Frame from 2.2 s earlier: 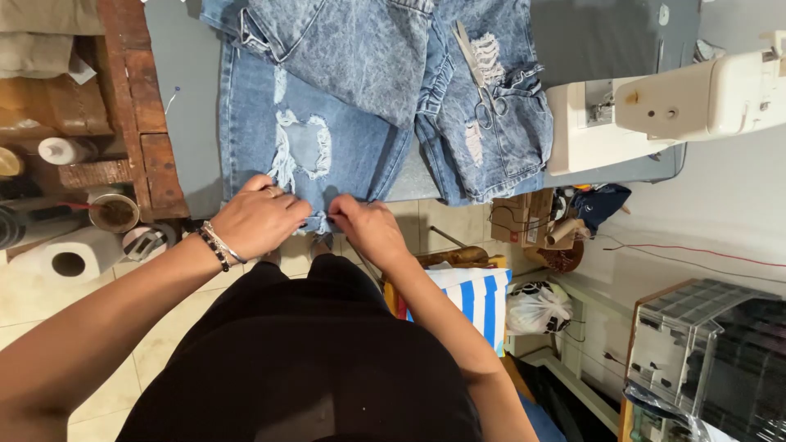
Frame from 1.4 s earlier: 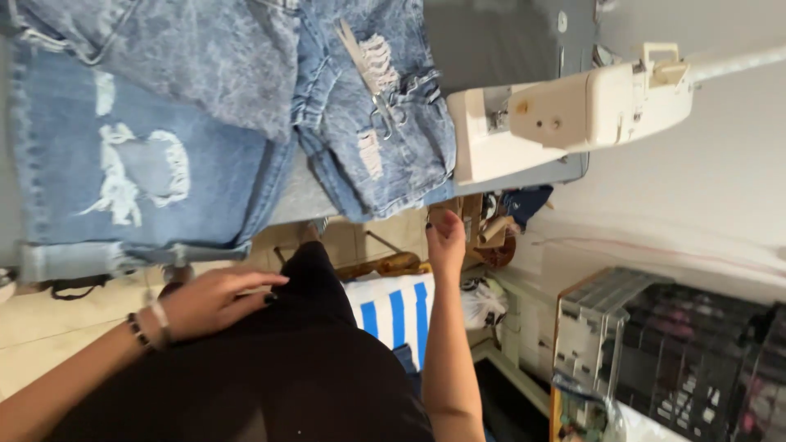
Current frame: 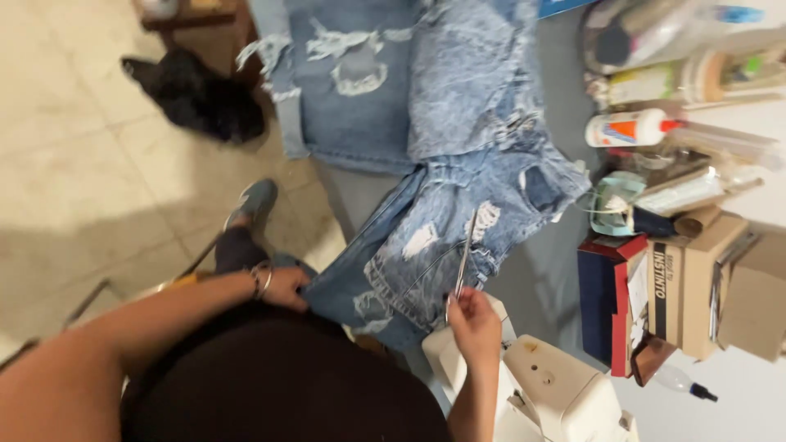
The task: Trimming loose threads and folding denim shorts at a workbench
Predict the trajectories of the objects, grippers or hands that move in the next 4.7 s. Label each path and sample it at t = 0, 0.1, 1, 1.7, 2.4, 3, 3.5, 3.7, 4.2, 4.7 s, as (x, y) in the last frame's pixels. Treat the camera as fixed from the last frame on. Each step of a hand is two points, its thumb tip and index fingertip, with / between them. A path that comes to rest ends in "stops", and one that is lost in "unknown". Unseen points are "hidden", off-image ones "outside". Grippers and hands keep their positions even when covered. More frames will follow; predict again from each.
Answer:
metal scissors: (463, 268) (462, 282) (391, 349) (381, 335) (395, 381) (384, 387) (377, 383) (377, 384) stops
blue ripped jeans: (362, 233) (363, 241) (367, 276) (371, 264) (373, 273) stops
left hand: (305, 308)/(306, 304) (309, 317)/(304, 309) (260, 361)/(262, 351) (248, 348)/(249, 335) (276, 347)/(267, 349) (293, 360)/(281, 339) stops
right hand: (451, 298)/(454, 301) (441, 318)/(445, 318) (372, 353)/(381, 345) (373, 352)/(379, 341) (389, 408)/(396, 394) (384, 414)/(390, 417) (374, 408)/(379, 407) (371, 412)/(377, 409) (374, 414)/(382, 410) (375, 412)/(384, 411)

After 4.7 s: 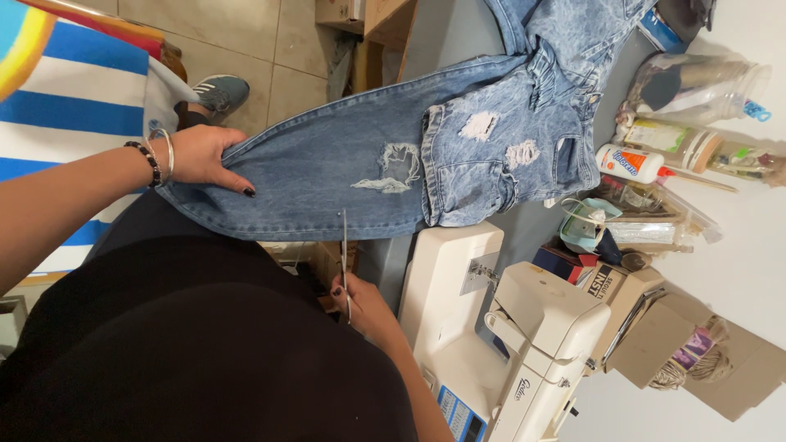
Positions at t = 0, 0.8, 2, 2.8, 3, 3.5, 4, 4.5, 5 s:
metal scissors: (345, 266) (360, 263) (363, 263) (359, 264) (361, 264) (359, 264) (356, 266) stops
left hand: (255, 193)/(249, 158) (241, 168)/(242, 119) (333, 228)/(330, 227) (333, 230)/(321, 243) (333, 226)/(321, 240) (344, 232)/(337, 235) (338, 238)/(334, 242) (338, 235)/(331, 242) (332, 239)/(330, 243)
right hand: (333, 284)/(333, 294) (349, 289)/(354, 299) (354, 288)/(356, 303) (350, 288)/(349, 298) (349, 289)/(350, 300) (349, 289)/(350, 302) (344, 287)/(347, 304) (343, 285)/(348, 300) (341, 289)/(348, 297)

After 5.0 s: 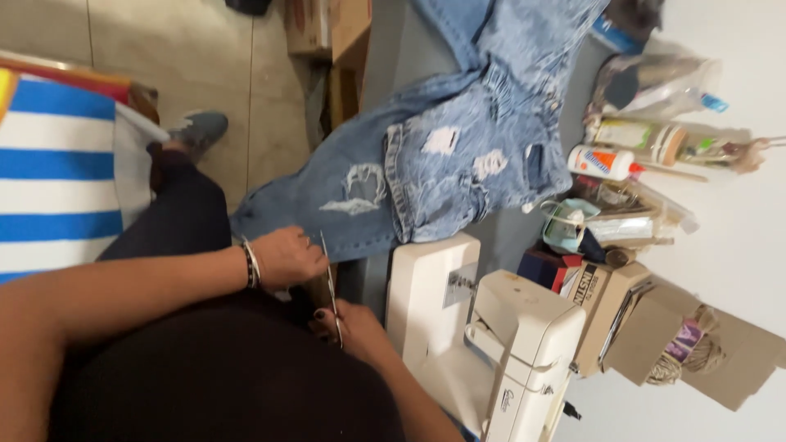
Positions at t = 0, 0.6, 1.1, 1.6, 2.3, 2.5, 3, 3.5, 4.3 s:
metal scissors: (332, 289) (328, 278) (326, 273) (327, 269) (328, 268) (325, 261) (325, 253) (324, 247) (325, 235)
right hand: (322, 313)/(330, 320) (313, 300)/(327, 310) (312, 291)/(326, 304) (311, 288)/(326, 302) (317, 294)/(331, 306) (308, 275)/(324, 291) (309, 269)/(321, 285) (311, 265)/(321, 286) (310, 253)/(324, 272)

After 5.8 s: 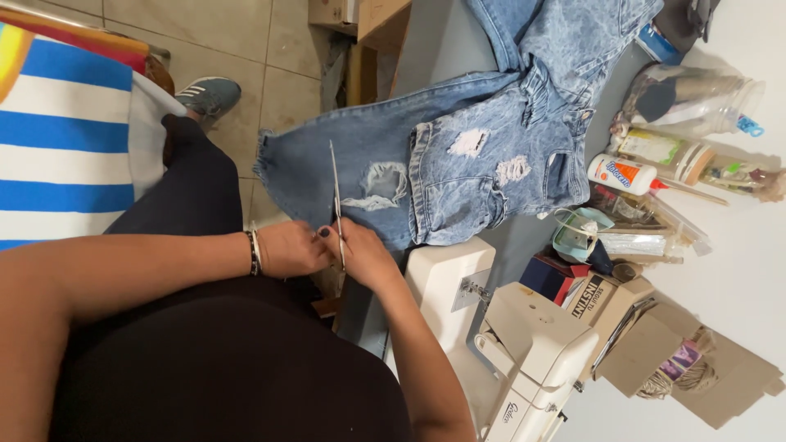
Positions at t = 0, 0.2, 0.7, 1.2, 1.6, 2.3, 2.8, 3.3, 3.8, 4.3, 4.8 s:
metal scissors: (338, 203) (336, 197) (336, 186) (336, 166) (341, 167) (348, 168) (344, 155) (341, 155) (340, 138) stops
blue ripped jeans: (378, 160) (378, 157) (379, 153) (384, 149) (383, 146) (391, 146) (390, 145) (387, 145) (388, 140) stops
left hand: (322, 251)/(324, 255) (320, 251)/(320, 254) (321, 251)/(318, 254) (318, 251)/(315, 254) (309, 231)/(306, 229) (333, 131)/(327, 129) (328, 135)/(327, 132) (329, 112)/(327, 109) stops
right hand: (323, 225)/(335, 241) (322, 219)/(338, 238) (318, 211)/(337, 233) (319, 189)/(338, 208) (324, 193)/(338, 209) (335, 196)/(338, 212) (330, 181)/(334, 198) (329, 187)/(336, 207) (327, 169)/(331, 184) (320, 153)/(330, 179) (323, 158)/(337, 186)

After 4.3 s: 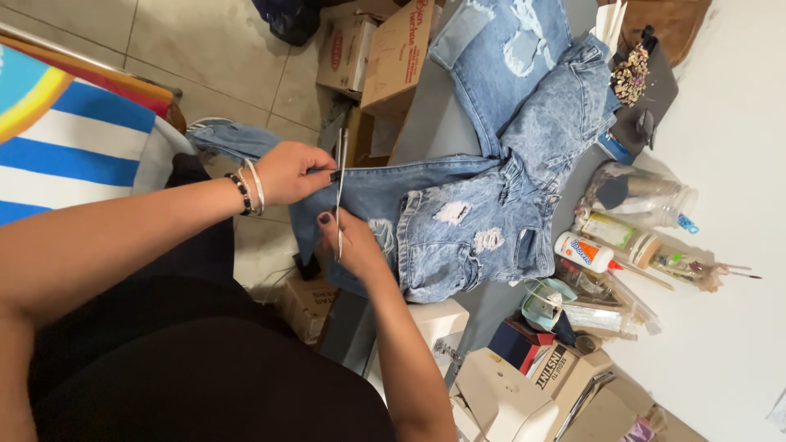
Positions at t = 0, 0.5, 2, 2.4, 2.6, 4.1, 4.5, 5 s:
metal scissors: (339, 193) (337, 197) (481, 293) (509, 165) (519, 97) (495, 249) stops
blue ripped jeans: (378, 200) (378, 198) (460, 46) stops
blue denim leg piece: hidden (292, 203) (354, 257) (399, 97) (462, 2) (452, 86) (465, 79) (468, 81)
left hand: (331, 178)/(331, 174) (329, 175)/(328, 175) (416, 239)/(415, 225) outside/(347, 76) outside (487, 22)/(494, 1) (521, 88)/(537, 90) outside
right hand: (319, 214)/(324, 236) (321, 218)/(330, 243) (505, 345)/(510, 350) (546, 150)/(540, 157) (560, 69)/(563, 70) (506, 114)/(511, 114) (529, 94)/(529, 98) (594, 55)/(602, 51)

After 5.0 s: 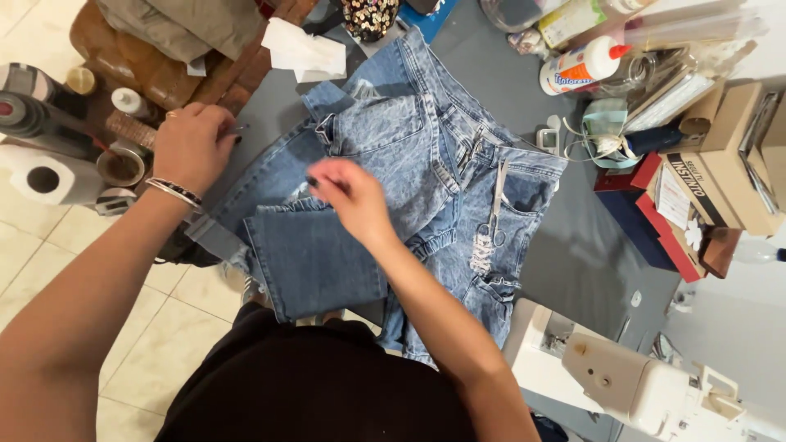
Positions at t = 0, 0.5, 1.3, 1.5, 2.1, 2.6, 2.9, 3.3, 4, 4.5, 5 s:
blue denim leg piece: (317, 258) (317, 258) (317, 258) (317, 258) (317, 258) (327, 257) (325, 256) (360, 236) (395, 66) (355, 117) hidden
left hand: (233, 139)/(229, 123) (228, 115)/(221, 114) (261, 98)/(254, 98) (235, 109)/(237, 109) (259, 87)/(256, 89) (307, 293)/(322, 260) (296, 312)/(318, 284) (325, 217)/(337, 187) (359, 52)/(379, 37) unknown
right hand: (314, 183)/(311, 171) (266, 113)/(268, 112) (402, 270)/(397, 259) (436, 301)/(434, 291) (430, 320)/(426, 310) (376, 292)/(392, 270) (374, 291)/(395, 248) (482, 302)/(493, 250) (496, 362)/(494, 354) (463, 295)/(465, 284) (419, 243)/(443, 215)

